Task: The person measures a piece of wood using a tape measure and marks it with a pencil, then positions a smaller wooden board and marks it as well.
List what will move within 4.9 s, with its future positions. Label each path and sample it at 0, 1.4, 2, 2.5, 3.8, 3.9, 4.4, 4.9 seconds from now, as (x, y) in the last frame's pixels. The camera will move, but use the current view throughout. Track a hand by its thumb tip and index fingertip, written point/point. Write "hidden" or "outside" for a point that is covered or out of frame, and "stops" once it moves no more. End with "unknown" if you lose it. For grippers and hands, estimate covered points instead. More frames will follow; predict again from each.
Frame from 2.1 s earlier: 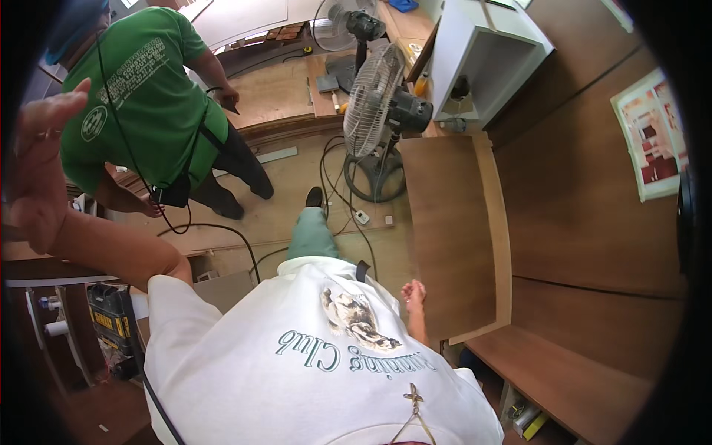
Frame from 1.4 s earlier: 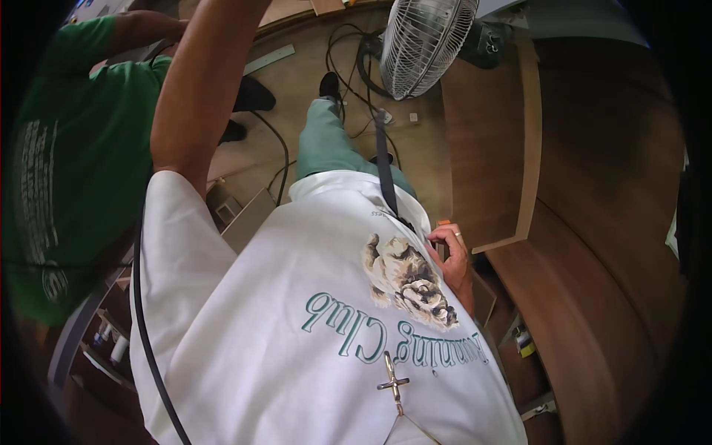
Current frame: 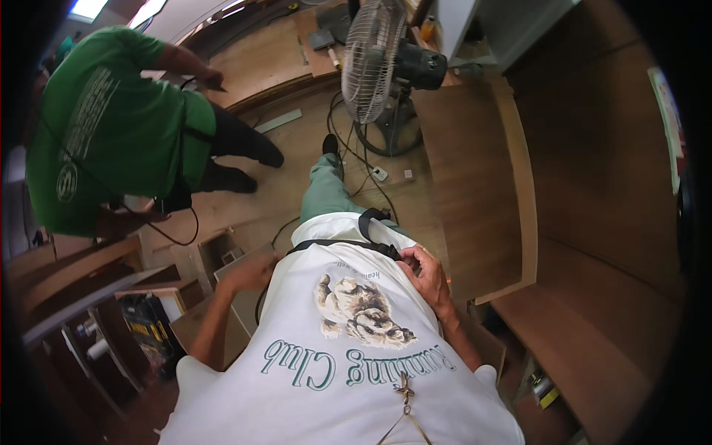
yellow tape measure: (293, 7) (293, 7) (293, 7) (286, 5) (354, 191) (361, 201) (368, 235) (413, 289)
left hand: (287, 271)/(292, 257) (297, 79)/(298, 80) (295, 19)/(292, 13) (295, 11)/(283, 9) (332, 197)/(348, 178) (339, 208)/(359, 192) (354, 233)/(366, 228) (380, 160)/(383, 157)
right hand: (398, 264)/(404, 257) (408, 259)/(410, 265) (384, 149)/(385, 156) (382, 143)/(381, 150) (377, 260)/(373, 258) (380, 248)/(375, 243) (355, 240)/(378, 223) (390, 291)/(403, 276)

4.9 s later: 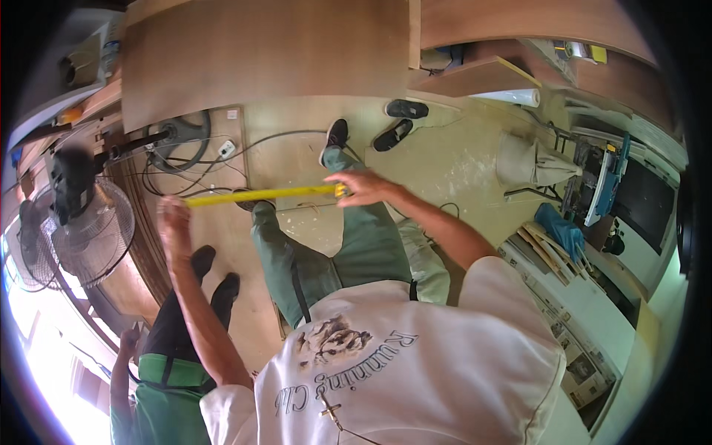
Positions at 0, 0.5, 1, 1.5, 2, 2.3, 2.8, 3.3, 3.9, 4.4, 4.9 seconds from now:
yellow tape measure: (342, 190) (488, 150) (420, 113) (387, 89) (387, 88) (385, 89) (385, 88) (397, 94) (420, 98) stops
left hand: (174, 205)/(174, 197) (161, 146)/(165, 141) (265, 115)/(265, 124) (272, 106)/(276, 107) (277, 103)/(280, 101) (274, 104)/(278, 102) (273, 104)/(277, 101) (263, 109)/(268, 107) (263, 108)/(268, 105) (364, 103)/(362, 102) (372, 101)/(369, 97)
right hand: (345, 206)/(332, 179) (481, 169)/(475, 156) (420, 122)/(414, 112) (391, 101)/(385, 92) (388, 100)/(382, 91) (386, 101)/(380, 91) (385, 100)/(379, 89) (397, 106)/(391, 94) (416, 110)/(409, 98) stops

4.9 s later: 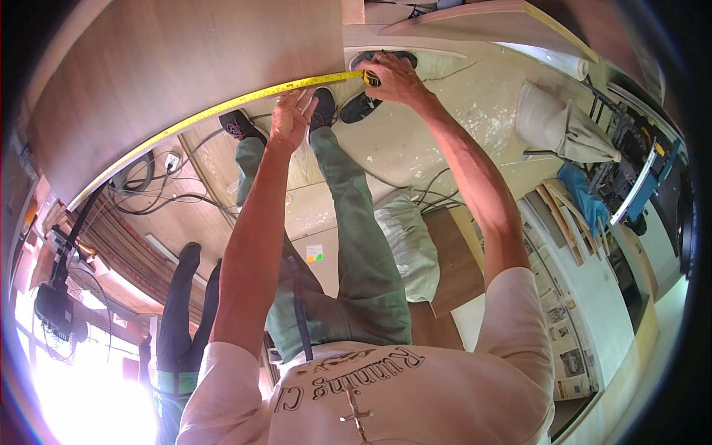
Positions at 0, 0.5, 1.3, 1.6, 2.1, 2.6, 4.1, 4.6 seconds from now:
yellow tape measure: (370, 78) (370, 80) (371, 86) (380, 91) (389, 100) (509, 214) (474, 84) (463, 52)
left hand: (296, 91)/(296, 80) (297, 89)/(296, 81) (295, 93)/(296, 86) (240, 123)/(247, 111) (118, 157)/(124, 145) (94, 76)/(103, 70) (115, 8)/(124, 6) (116, 8)/(124, 8)
right hand: (372, 87)/(361, 71) (373, 88)/(361, 72) (372, 96)/(366, 78) (379, 101)/(371, 83) (394, 105)/(384, 85) (506, 201)/(511, 179) (456, 76)/(478, 87) (441, 34)/(464, 58)

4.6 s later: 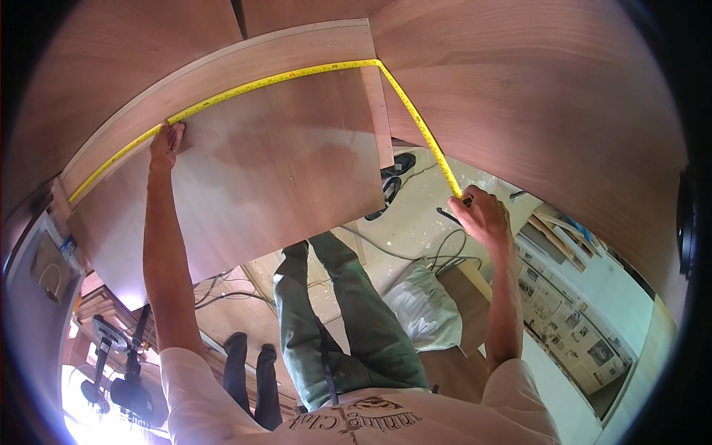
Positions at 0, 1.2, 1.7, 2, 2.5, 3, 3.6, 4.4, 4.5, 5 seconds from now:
yellow tape measure: (466, 201) (464, 200) (463, 202) (463, 203) (463, 204) (457, 237) (429, 220) (345, 224) (343, 225) (340, 219)
left hand: (165, 121)/(171, 122) (166, 121)/(171, 123) (165, 121)/(171, 123) (165, 121)/(171, 123) (173, 121)/(180, 122) (168, 131)/(177, 130) (255, 235)/(267, 225) (215, 262)/(220, 260) stops
right hand: (457, 201)/(467, 205) (455, 201)/(465, 207) (454, 202)/(463, 206) (455, 202)/(464, 206) (457, 206)/(468, 208) (463, 228)/(463, 218) (428, 228)/(423, 212) (345, 232)/(340, 220) (343, 233)/(337, 221) (338, 232)/(331, 220)

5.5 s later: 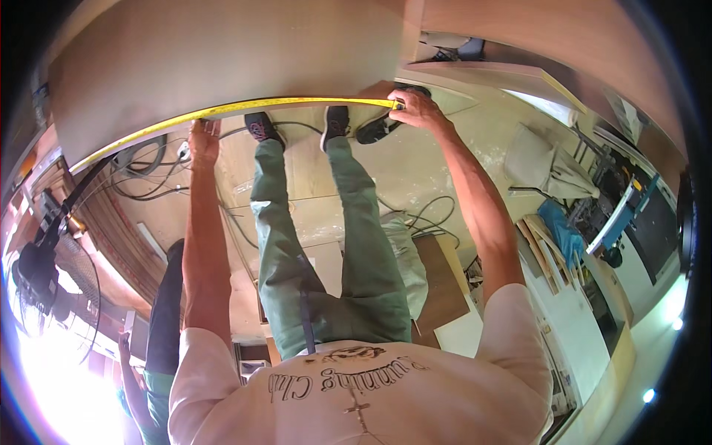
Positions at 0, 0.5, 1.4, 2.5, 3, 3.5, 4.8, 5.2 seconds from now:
yellow tape measure: (398, 106) (405, 103) (403, 103) (410, 111) (437, 78) (440, 60) (416, 48) (428, 46)
large brown wooden panel: (228, 58) (228, 58) (228, 58) (228, 58) (217, 59) (221, 64) (223, 70) (224, 76)
left hand: (194, 118)/(201, 113) (188, 120)/(196, 112) (192, 120)/(196, 114) (205, 120)/(209, 118) (218, 134)/(222, 133) (222, 135)/(228, 135) (176, 152)/(181, 149) (135, 90)/(115, 84)
right hand: (389, 115)/(389, 98) (400, 113)/(397, 96) (398, 113)/(397, 95) (410, 119)/(406, 105) (435, 88)/(432, 72) (437, 69)/(434, 55) (409, 52)/(411, 40) (427, 51)/(423, 38)

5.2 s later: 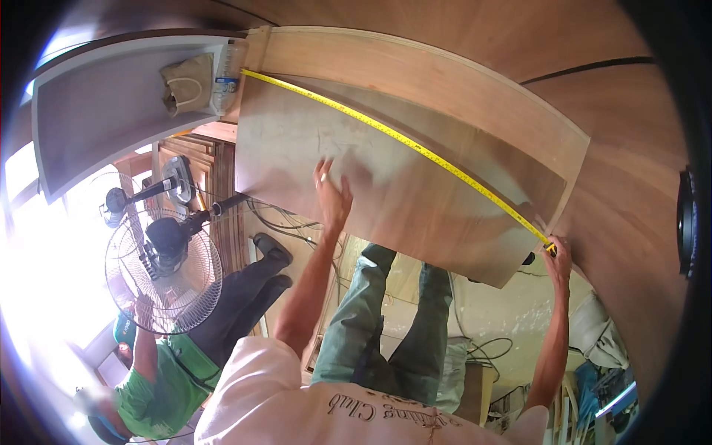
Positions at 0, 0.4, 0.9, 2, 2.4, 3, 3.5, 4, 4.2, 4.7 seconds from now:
yellow tape measure: (551, 248) (556, 268) (551, 252) (556, 197) (555, 198) (554, 191) (563, 186) (561, 185) (560, 187) (585, 252)
left hand: (345, 177)/(330, 160) (395, 139)/(388, 137) (406, 142)/(398, 146) (397, 114)/(392, 109) (402, 113)/(403, 102) (392, 108)/(390, 101) (378, 104)/(372, 97) (375, 99)/(370, 91) stops
right hand: (548, 252)/(550, 241) (551, 273)/(553, 259) (545, 255)/(548, 241) (545, 198)/(558, 185) (547, 201)/(562, 189) (547, 197)/(560, 182) (556, 194)/(565, 177) (556, 189)/(565, 174) (556, 190)/(564, 177) (584, 248)/(589, 236)

